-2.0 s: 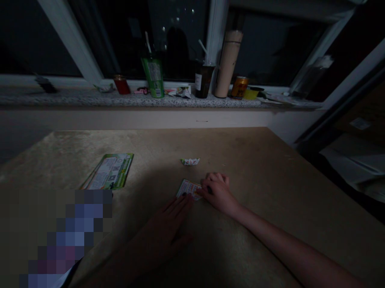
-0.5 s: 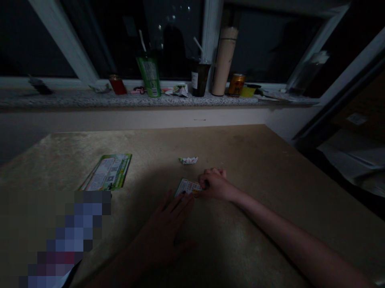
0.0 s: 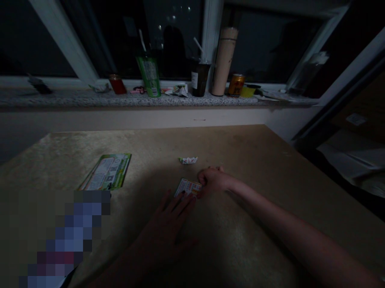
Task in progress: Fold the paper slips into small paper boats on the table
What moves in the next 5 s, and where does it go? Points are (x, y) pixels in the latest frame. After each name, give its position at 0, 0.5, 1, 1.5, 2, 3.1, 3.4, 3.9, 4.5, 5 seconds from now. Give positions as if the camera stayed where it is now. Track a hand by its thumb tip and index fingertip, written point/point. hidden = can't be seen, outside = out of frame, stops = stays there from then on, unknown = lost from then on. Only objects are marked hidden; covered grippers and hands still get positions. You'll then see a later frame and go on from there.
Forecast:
small printed paper slip: (188, 189) (189, 189) (189, 189) (190, 189) (190, 189) (192, 189) (193, 190) (192, 191) (192, 190) (196, 193)
left hand: (196, 242)/(198, 201) (197, 239)/(198, 202) (197, 239)/(198, 202) (194, 239)/(197, 202) (193, 239)/(197, 202) (190, 238)/(195, 200) (193, 240)/(195, 202) (190, 239)/(194, 203) (187, 238)/(195, 208) (193, 231)/(202, 216)

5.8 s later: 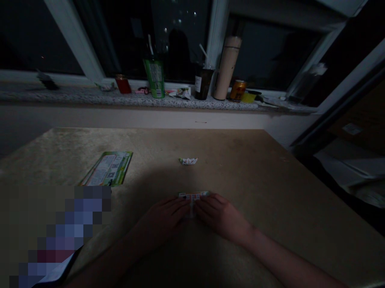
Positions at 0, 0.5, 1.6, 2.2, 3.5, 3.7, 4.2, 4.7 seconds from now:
small printed paper slip: (192, 203) (193, 203) (191, 199) (195, 192) stops
left hand: (186, 217)/(193, 209) (180, 212)/(192, 209) (179, 207)/(186, 202) (188, 223)/(201, 203) (191, 230)/(202, 207) stops
right hand: (199, 216)/(194, 213) (202, 215)/(196, 213) (206, 205)/(196, 206) (202, 202)/(196, 196) (205, 203)/(199, 197) (205, 200)/(199, 191) (204, 198)/(200, 180) (205, 194)/(201, 183)

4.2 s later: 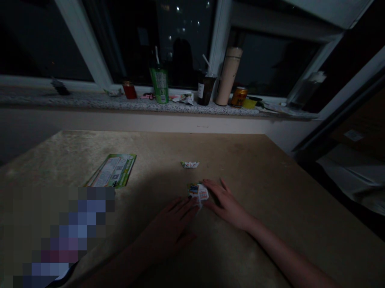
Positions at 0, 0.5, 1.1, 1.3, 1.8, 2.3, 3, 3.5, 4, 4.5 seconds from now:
small printed paper slip: (199, 194) (199, 197) (192, 195) (192, 198) (191, 200) (191, 201) stops
left hand: (191, 234)/(202, 209) (193, 235)/(204, 210) (193, 232)/(195, 205) (193, 233)/(193, 210) (178, 209)/(185, 201) (181, 211)/(190, 197) (182, 224)/(191, 199) (183, 227)/(192, 201) (187, 234)/(192, 201) (190, 237)/(193, 201)
right hand: (205, 202)/(202, 183) (207, 198)/(202, 187) (204, 211)/(193, 197) (202, 216)/(191, 202) (201, 218)/(190, 201) (200, 219)/(189, 206) (199, 225)/(189, 215) (199, 229)/(188, 216) (201, 229)/(190, 213) (201, 230)/(191, 202)

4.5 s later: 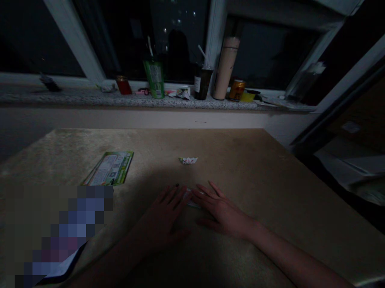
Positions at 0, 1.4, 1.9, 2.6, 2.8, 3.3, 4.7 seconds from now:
left hand: (189, 231)/(192, 196) (196, 228)/(198, 196) (197, 218)/(196, 192) (198, 223)/(196, 192) (196, 225)/(196, 194) (197, 222)/(192, 190) (190, 212)/(187, 189)
right hand: (200, 223)/(189, 197) (207, 200)/(200, 189) (203, 209)/(196, 196) (203, 209)/(195, 194) unknown

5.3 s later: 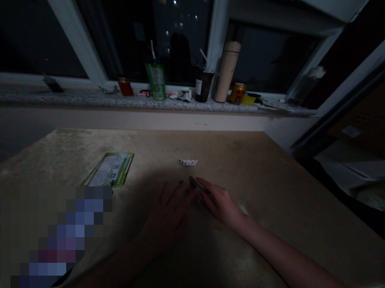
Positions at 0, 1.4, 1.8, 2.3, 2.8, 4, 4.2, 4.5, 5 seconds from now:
left hand: (187, 210)/(194, 190) (181, 232)/(192, 203) (184, 237)/(194, 203) (182, 237)/(192, 199) (184, 239)/(193, 201) (183, 233)/(192, 201) (183, 231)/(191, 199) (187, 241)/(193, 203) (190, 246)/(194, 203)
right hand: (202, 195)/(194, 182) (201, 210)/(200, 206) (200, 203)/(205, 200) (198, 198)/(201, 198) (196, 191)/(201, 195) (195, 190)/(198, 193) stops

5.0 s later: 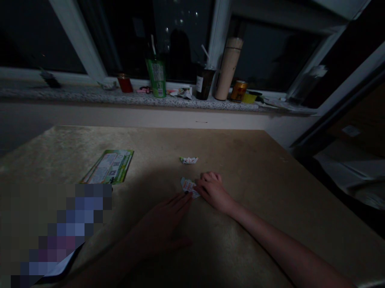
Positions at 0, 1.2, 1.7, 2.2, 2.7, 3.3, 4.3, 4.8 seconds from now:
left hand: (190, 243)/(194, 200) (190, 238)/(195, 201) (191, 240)/(194, 201) (190, 240)/(195, 201) (190, 240)/(194, 201) (188, 237)/(195, 201) (184, 233)/(193, 205) (180, 228)/(192, 199)
right hand: (195, 187)/(198, 190) (204, 203)/(198, 199) (205, 201)/(200, 198) (207, 198)/(203, 196) (208, 199)/(203, 195) (206, 202)/(199, 198) (200, 215)/(189, 201) (200, 215)/(189, 202)

